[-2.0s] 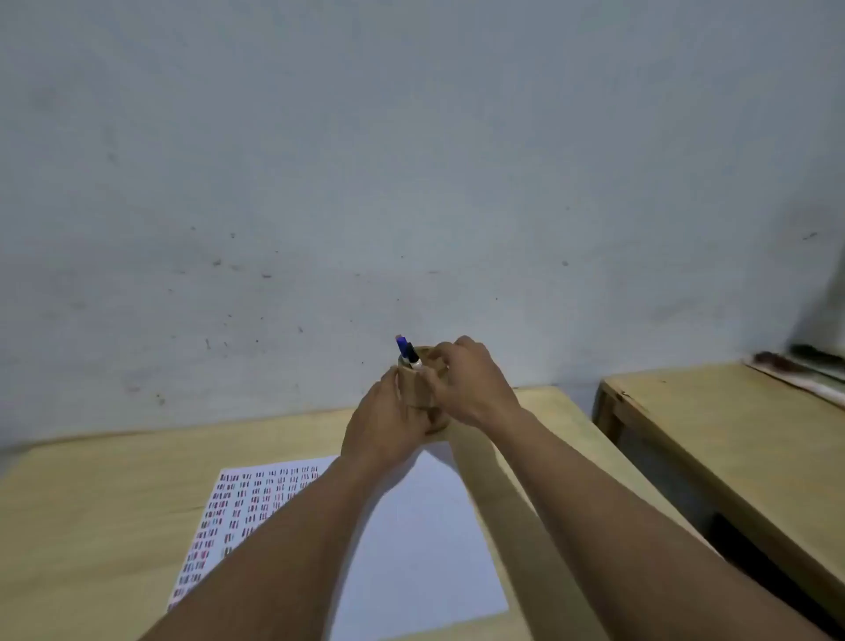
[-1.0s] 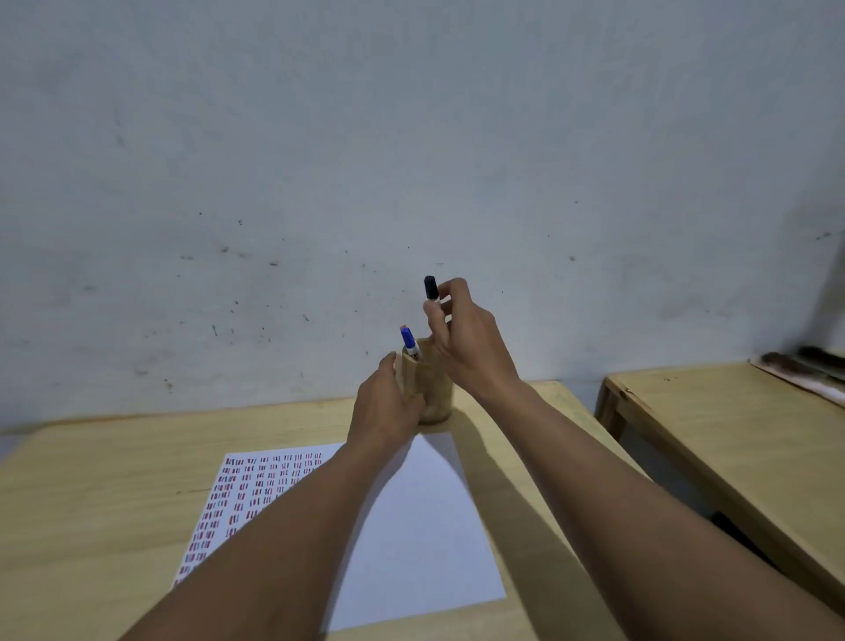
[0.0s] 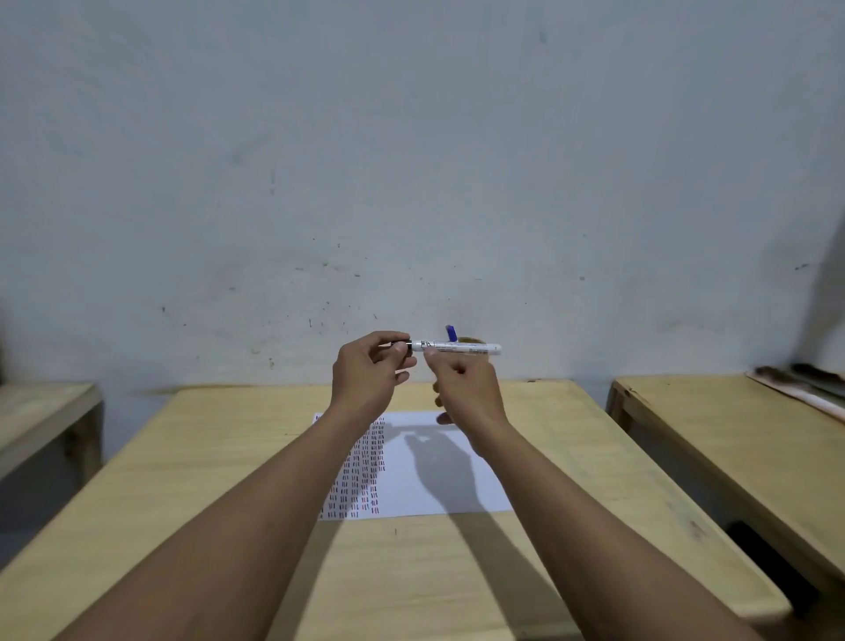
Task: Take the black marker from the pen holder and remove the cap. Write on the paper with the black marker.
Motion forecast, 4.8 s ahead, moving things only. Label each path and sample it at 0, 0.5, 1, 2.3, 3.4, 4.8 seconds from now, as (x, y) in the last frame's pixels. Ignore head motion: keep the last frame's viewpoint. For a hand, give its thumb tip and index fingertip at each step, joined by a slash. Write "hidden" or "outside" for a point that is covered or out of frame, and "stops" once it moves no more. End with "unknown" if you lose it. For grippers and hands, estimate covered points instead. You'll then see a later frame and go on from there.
black marker with white barrel: (454, 348) (434, 373) (407, 386) (416, 430) (421, 415) (419, 401)
black marker cap: (405, 346) (373, 371) (290, 413) (287, 428) (287, 428) (366, 406)
left hand: (398, 346)/(409, 342) (367, 369)/(373, 367) (280, 419)/(289, 408) (284, 466)/(289, 441) (275, 430)/(265, 402) (361, 400)/(365, 398)
right hand: (432, 347)/(430, 372) (406, 365)/(401, 372) (379, 386)/(371, 396) (389, 450)/(402, 467) (382, 424)/(395, 431) (399, 396)/(394, 402)

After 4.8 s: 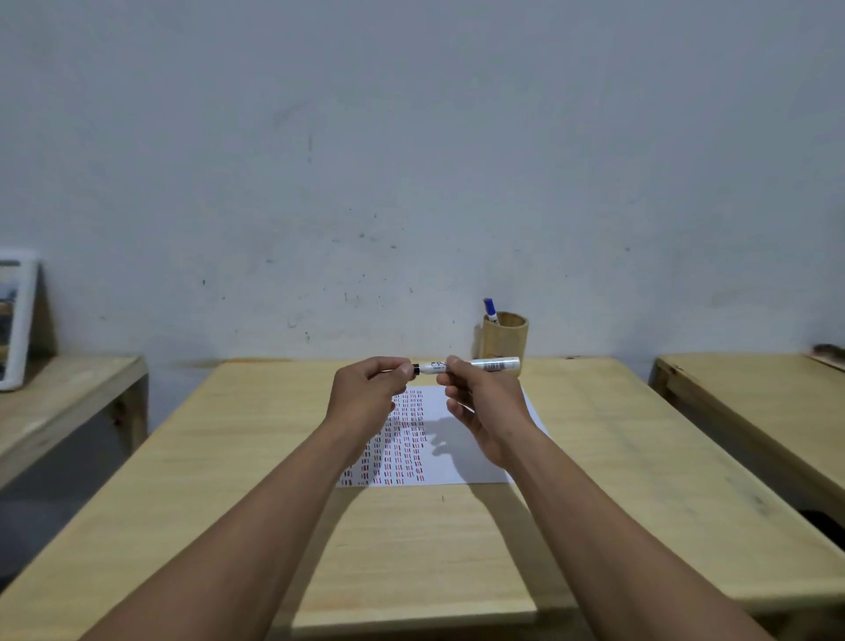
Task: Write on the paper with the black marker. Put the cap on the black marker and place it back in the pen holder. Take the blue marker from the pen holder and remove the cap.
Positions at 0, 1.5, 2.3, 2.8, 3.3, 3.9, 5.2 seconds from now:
black marker with white barrel: (467, 366) (515, 310) (520, 303) (521, 315) hidden hidden hidden
black marker cap: (413, 370) (504, 289) (520, 291) (519, 307) (508, 298) stops
blue marker with white barrel: (494, 319) (494, 319) (494, 319) (494, 319) (494, 317) (515, 291) (494, 299)
blue marker cap: (490, 305) (490, 305) (490, 305) (490, 305) (491, 306) (512, 272) (442, 300)
left hand: (408, 364)/(412, 362) (463, 327)/(469, 327) (513, 350)/(494, 332) (516, 351)/(497, 332) (486, 358)/(490, 339) (493, 350)/(501, 334) (431, 295)/(440, 295)
right hand: (447, 361)/(441, 367) (516, 320)/(509, 328) (518, 303)/(520, 314) (517, 314)/(526, 309) (499, 319)/(505, 327) (510, 279)/(515, 280) (457, 286)/(451, 304)

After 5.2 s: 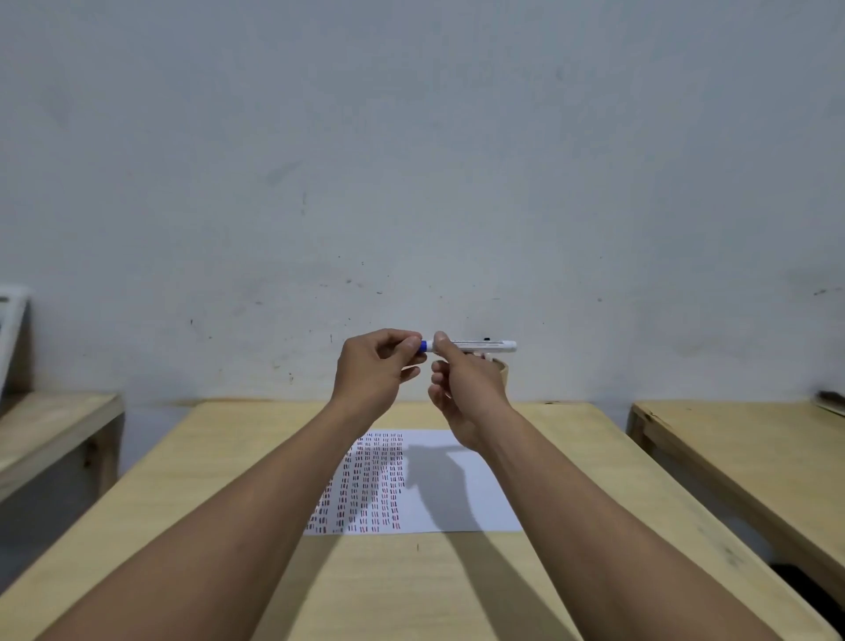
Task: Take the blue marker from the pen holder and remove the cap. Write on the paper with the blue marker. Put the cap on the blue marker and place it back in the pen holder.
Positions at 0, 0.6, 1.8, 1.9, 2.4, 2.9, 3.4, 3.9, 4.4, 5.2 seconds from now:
blue marker with white barrel: (470, 346) (444, 373) (443, 425) (446, 433) (438, 443) (436, 445) (448, 422) (443, 420) (454, 390) (476, 384)
blue marker cap: (421, 346) (354, 397) (310, 442) (310, 442) (310, 442) (310, 442) (310, 442) (311, 431) (390, 395) (430, 382)
left hand: (411, 341)/(419, 341) (354, 388)/(353, 387) (307, 473)/(311, 449) (307, 473)/(310, 448) (306, 474)/(310, 449) (307, 475)/(310, 449) (298, 438)/(290, 432) (311, 433)/(317, 436) (381, 390)/(388, 392) (419, 376)/(426, 379)
right hand: (436, 334)/(429, 351) (406, 372)/(404, 380) (413, 444)/(418, 454) (416, 454)/(423, 464) (409, 464)/(421, 482) (411, 469)/(421, 484) (411, 433)/(422, 443) (419, 423)/(413, 432) (428, 384)/(427, 392) (449, 375)/(487, 377)

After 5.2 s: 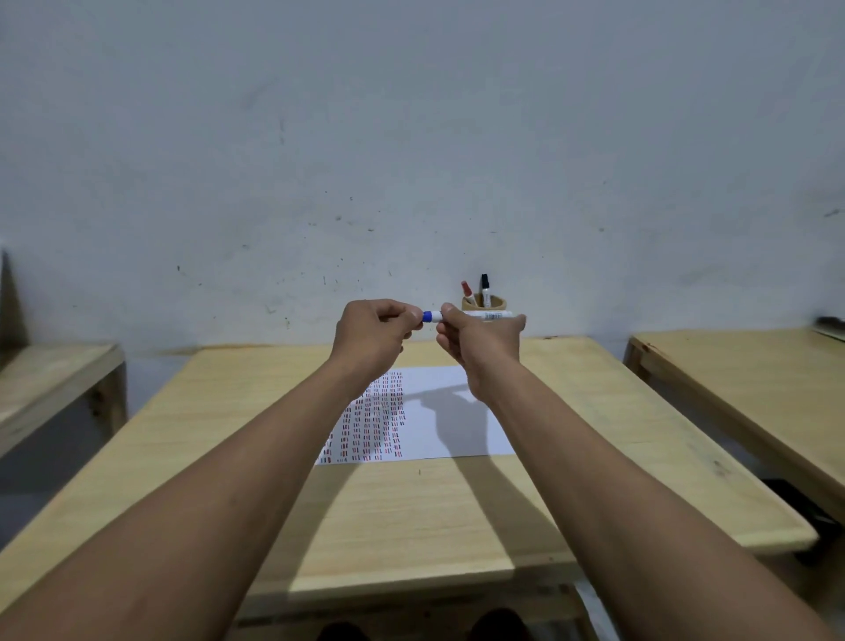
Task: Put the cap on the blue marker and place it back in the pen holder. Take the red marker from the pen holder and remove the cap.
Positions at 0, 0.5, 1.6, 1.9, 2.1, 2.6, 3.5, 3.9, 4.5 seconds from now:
blue marker with white barrel: (473, 316) (461, 316) (487, 297) hidden hidden hidden hidden (476, 296) (476, 296)
blue marker cap: (425, 316) (439, 300) (487, 279) hidden hidden hidden hidden (476, 281) (476, 281)
red marker with white barrel: (471, 300) (471, 300) (471, 300) (471, 300) (470, 298) (479, 286) (442, 282) (471, 289) (436, 315)
red marker cap: (466, 288) (466, 288) (466, 288) (466, 288) (468, 287) (479, 256) (419, 281) hidden hidden
left hand: (413, 309)/(421, 313) (428, 276)/(435, 295) (492, 331)/(476, 313) (473, 338)/(473, 316) (469, 340)/(472, 317) (470, 338)/(467, 316) (421, 278)/(426, 273) (424, 278)/(429, 275) (349, 333)/(341, 330)
right hand: (444, 308)/(484, 310) (457, 318)/(454, 324) (488, 288)/(489, 293) (481, 295)/(475, 293) (479, 301)/(471, 303) (479, 263)/(480, 265) (442, 288)/(437, 274) (444, 274)/(434, 290) (403, 312)/(399, 323)

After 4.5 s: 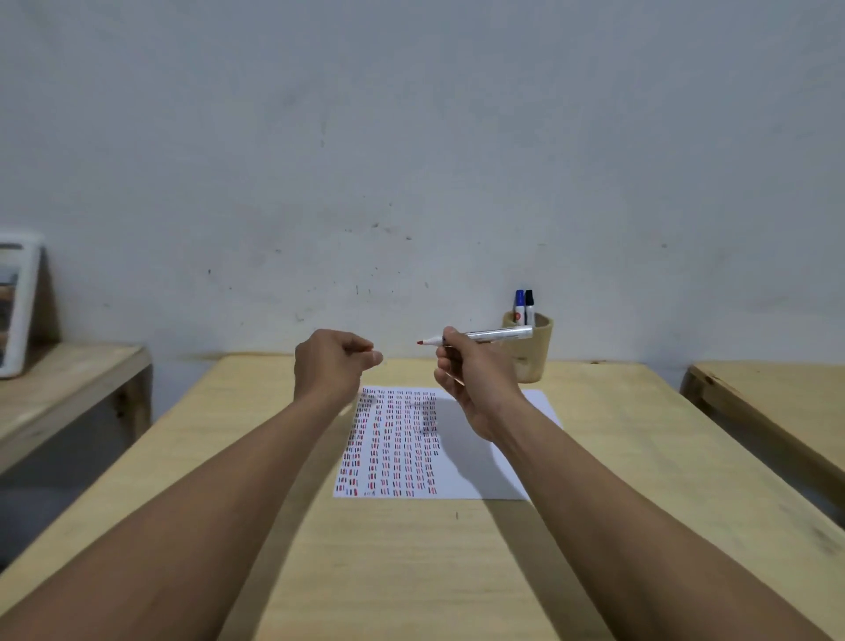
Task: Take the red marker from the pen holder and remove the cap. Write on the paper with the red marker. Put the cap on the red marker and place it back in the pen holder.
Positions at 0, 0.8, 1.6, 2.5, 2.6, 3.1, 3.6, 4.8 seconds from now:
red marker with white barrel: (478, 336) (476, 384) (477, 404) (493, 381) (496, 382) (485, 376) (512, 341) (539, 311)
red marker cap: hidden (344, 396) (344, 396) (344, 396) (351, 392) (391, 372) (443, 347) (528, 283)
left hand: (381, 350)/(372, 346) (324, 410)/(323, 392) (325, 431)/(326, 406) (337, 388)/(331, 364) (346, 385)/(347, 364) (364, 366)/(370, 370) (432, 339)/(439, 341) (480, 281)/(492, 291)
right hand: (442, 331)/(437, 343) (442, 397)/(443, 412) (449, 424)/(461, 443) (457, 386)/(465, 396) (462, 381)/(463, 393) (456, 373)/(452, 382) (484, 335)/(475, 344) (534, 313)/(529, 322)

